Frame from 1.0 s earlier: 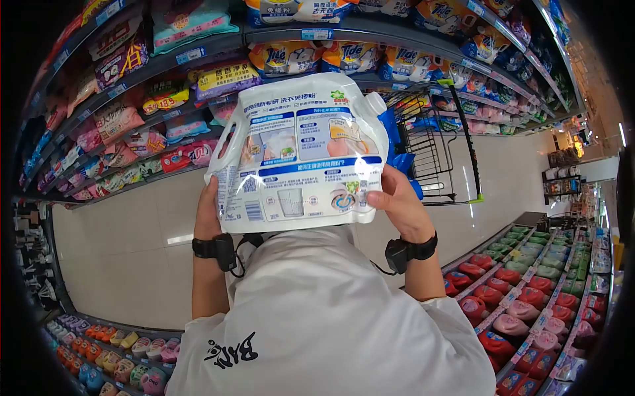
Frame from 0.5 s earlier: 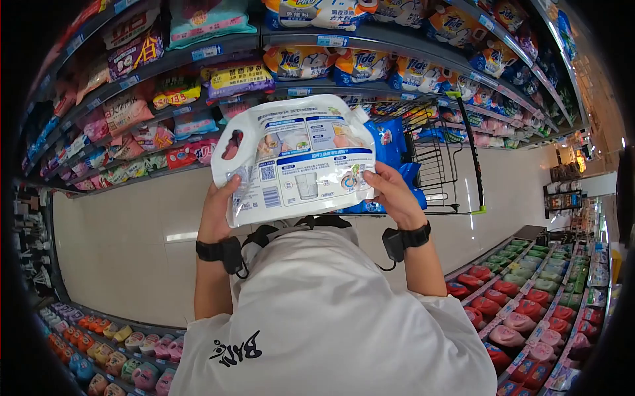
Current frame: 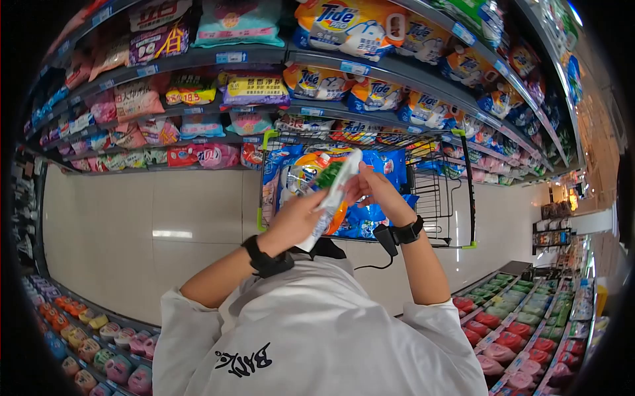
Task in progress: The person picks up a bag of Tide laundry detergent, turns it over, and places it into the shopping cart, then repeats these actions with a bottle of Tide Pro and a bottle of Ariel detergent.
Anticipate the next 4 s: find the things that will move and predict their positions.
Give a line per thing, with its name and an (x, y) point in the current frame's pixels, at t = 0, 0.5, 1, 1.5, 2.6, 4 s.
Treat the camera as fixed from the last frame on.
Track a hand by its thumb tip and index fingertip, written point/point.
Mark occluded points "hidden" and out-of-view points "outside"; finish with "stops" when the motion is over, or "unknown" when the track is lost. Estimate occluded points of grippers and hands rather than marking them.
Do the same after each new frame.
white and green detergent pouch: (330, 193) (346, 202) (298, 166) (290, 182) (255, 194) (255, 194)
black wire shopping cart: (369, 188) (369, 188) (369, 188) (369, 188) (375, 184) (338, 193)
left hand: (322, 210)/(328, 187) (336, 231)/(356, 213) (289, 205)/(293, 174) (281, 220)/(283, 201) (272, 217)/(257, 213) (222, 228)/(215, 225)
right hand: (365, 161)/(349, 190) (373, 179)/(370, 200) (326, 156)/(318, 178) (308, 209)/(312, 224) (391, 244)/(389, 243) (353, 253)/(357, 248)

